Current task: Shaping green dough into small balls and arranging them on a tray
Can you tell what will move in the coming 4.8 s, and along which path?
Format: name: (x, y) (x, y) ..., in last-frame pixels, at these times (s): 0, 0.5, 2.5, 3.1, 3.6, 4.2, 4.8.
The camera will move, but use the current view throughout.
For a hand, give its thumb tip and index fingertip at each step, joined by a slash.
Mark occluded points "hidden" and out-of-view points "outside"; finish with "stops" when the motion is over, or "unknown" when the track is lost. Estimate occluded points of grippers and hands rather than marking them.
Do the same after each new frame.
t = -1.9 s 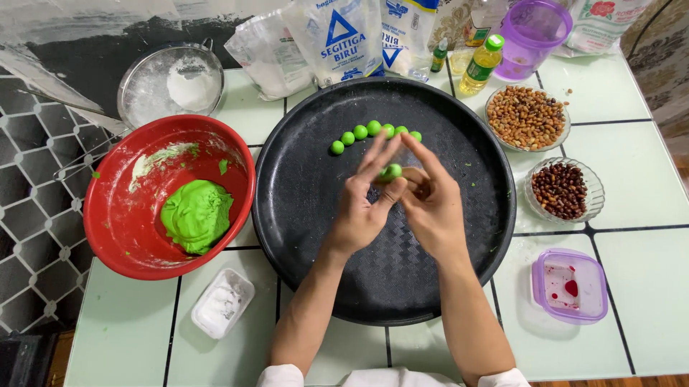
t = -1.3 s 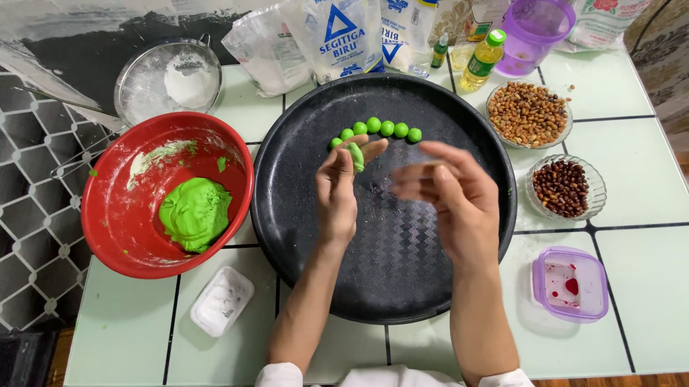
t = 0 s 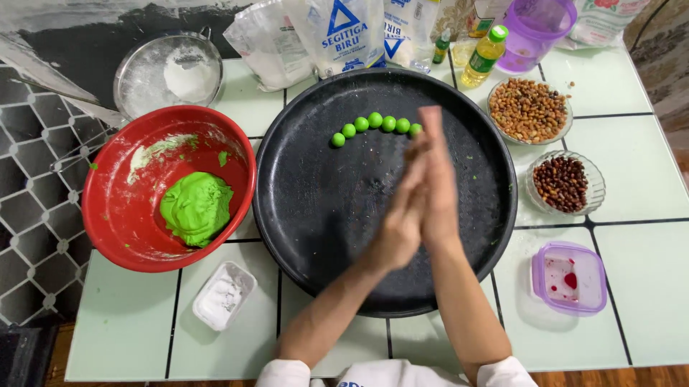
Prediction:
left hand: (434, 195)/(418, 137) (396, 213)/(407, 148) (369, 190)/(392, 158) (418, 174)/(403, 159) (413, 196)/(407, 166) (313, 167)/(355, 118) (349, 185)/(394, 139)
right hand: (430, 150)/(427, 112) (408, 191)/(398, 141) (412, 176)/(427, 123) (371, 229)/(380, 159) (371, 179)/(405, 122) (346, 214)/(375, 150) (385, 187)/(433, 120)

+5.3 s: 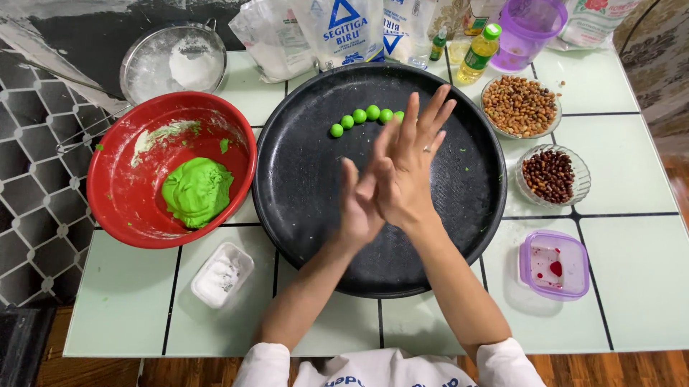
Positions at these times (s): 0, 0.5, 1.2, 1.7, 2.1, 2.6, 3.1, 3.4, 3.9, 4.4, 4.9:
small green dough piece: hidden hidden hidden (365, 194) (369, 192) (367, 191) (365, 190) (364, 190) (372, 196) (356, 174) (356, 170)
left hand: (312, 143)/(363, 89) (306, 151)/(363, 96) (331, 155)/(380, 121) (308, 150)/(373, 108) (317, 147)/(378, 108) (332, 146)/(379, 119) (350, 148)/(407, 132) (327, 137)/(389, 118) (339, 143)/(395, 126) (300, 129)/(358, 94) (289, 139)/(341, 94)
right hand: (380, 156)/(414, 96) (343, 180)/(384, 117) (351, 171)/(394, 102) (350, 177)/(389, 111) (359, 166)/(394, 108) (336, 206)/(355, 132) (399, 149)/(440, 81) (441, 139)/(475, 67) (365, 135)/(388, 86) (362, 172)/(362, 142) (355, 178)/(365, 158)

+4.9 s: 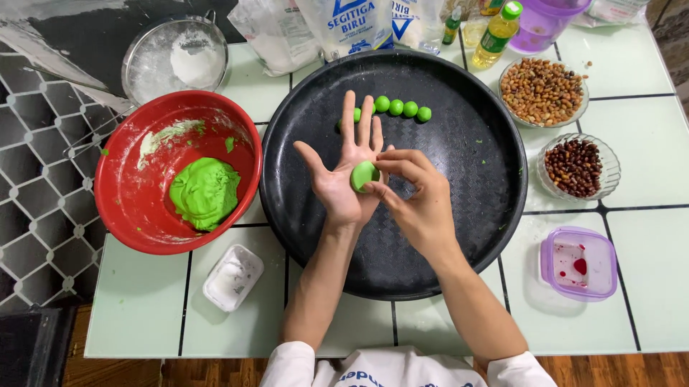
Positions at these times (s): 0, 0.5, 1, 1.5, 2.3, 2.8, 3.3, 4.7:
small green dough piece: (364, 176) (363, 178) (411, 196) (393, 179) hidden hidden hidden (406, 168)
left hand: (292, 147)/(345, 94) (297, 149)/(346, 93) (379, 173)/(412, 129) (345, 196)/(403, 123) (328, 169)/(361, 100) (344, 163)/(391, 116) (352, 160)/(397, 152) (280, 127)/(324, 98)
right hand: (363, 185)/(373, 163) (371, 182)/(385, 143) (422, 100)/(440, 58) (416, 114)/(436, 60) (364, 218)/(390, 140) (368, 200)/(401, 110) (376, 153)/(421, 80) (528, 244)/(562, 245)

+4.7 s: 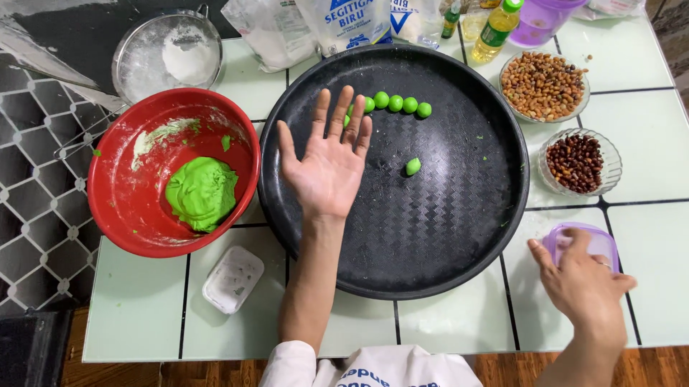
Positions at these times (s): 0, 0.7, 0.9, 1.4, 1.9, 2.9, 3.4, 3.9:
small green dough piece: (412, 167) (412, 167) (412, 167) (410, 170) (416, 147) (387, 184) (382, 190) (377, 192)
left hand: (282, 124)/(326, 94) (324, 128)/(378, 100) (326, 127)/(380, 101) (306, 127)/(354, 99) (306, 126)/(350, 99) (341, 133)/(392, 108) (337, 132)/(393, 105) (336, 135)/(387, 103)
right hand: (532, 240)/(566, 240) (391, 220)/(377, 185) (386, 216)/(373, 193) (410, 170)/(402, 154) (424, 146)/(415, 134) (395, 109)/(398, 66) (383, 113)/(395, 59) (368, 111)/(378, 68)

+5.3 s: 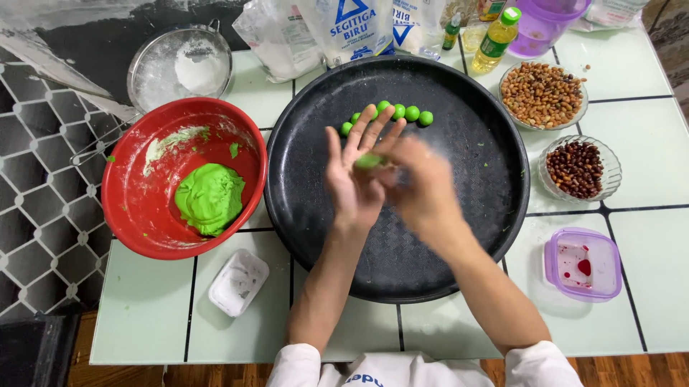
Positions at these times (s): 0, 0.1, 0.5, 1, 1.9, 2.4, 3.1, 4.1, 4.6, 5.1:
small green dough piece: (368, 161) (360, 171) (376, 195) (365, 184) (347, 167) (341, 167) (366, 175) (362, 175) (363, 169) (369, 169)
left hand: (327, 129)/(370, 107) (313, 131)/(363, 106) (325, 148)/(395, 114) (334, 139)/(393, 109) (310, 125)/(343, 107) (296, 128)/(333, 108) (325, 133)/(366, 118) (329, 133)/(369, 118) (332, 133)/(371, 119) (318, 141)/(372, 105)
right hand: (379, 169)/(371, 149) (367, 193)/(356, 175) (380, 131)/(401, 86) (377, 123)/(391, 81) (553, 53)/(551, 48) (550, 94)/(555, 95) (422, 159)/(409, 164) (361, 187)/(362, 167) (370, 180)/(363, 166) (380, 175)/(381, 148)

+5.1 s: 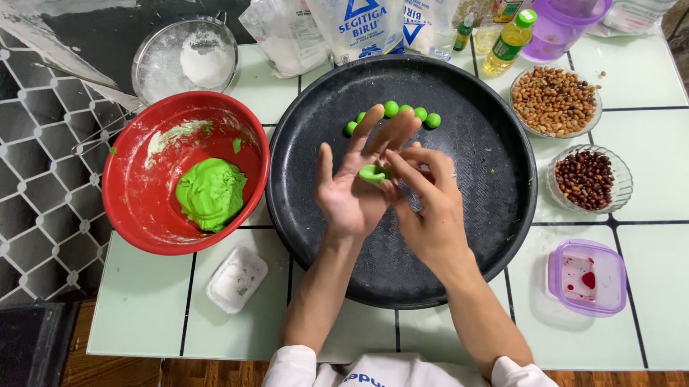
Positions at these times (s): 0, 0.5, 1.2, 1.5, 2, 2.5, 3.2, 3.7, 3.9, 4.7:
small green dough piece: (372, 173) (377, 175) (415, 154) (416, 157) (421, 154) (426, 157) (420, 169) (415, 164) stops
left hand: (321, 143)/(378, 107) (321, 152)/(385, 109) (405, 161)/(401, 130) (414, 162)/(413, 148) (413, 159)/(414, 141) (414, 167)/(418, 155) (427, 184)/(426, 143) (422, 174)/(420, 146) (415, 166)/(415, 141) (422, 169)/(413, 144)
right hand: (384, 180)/(386, 152) (388, 183)/(388, 160) (417, 165)/(432, 131) (417, 166)/(418, 145) (432, 159)/(437, 139) (436, 155)/(440, 137) (427, 168)/(439, 144) (426, 163)/(426, 144) (423, 159)/(419, 144) (423, 162)/(424, 137)

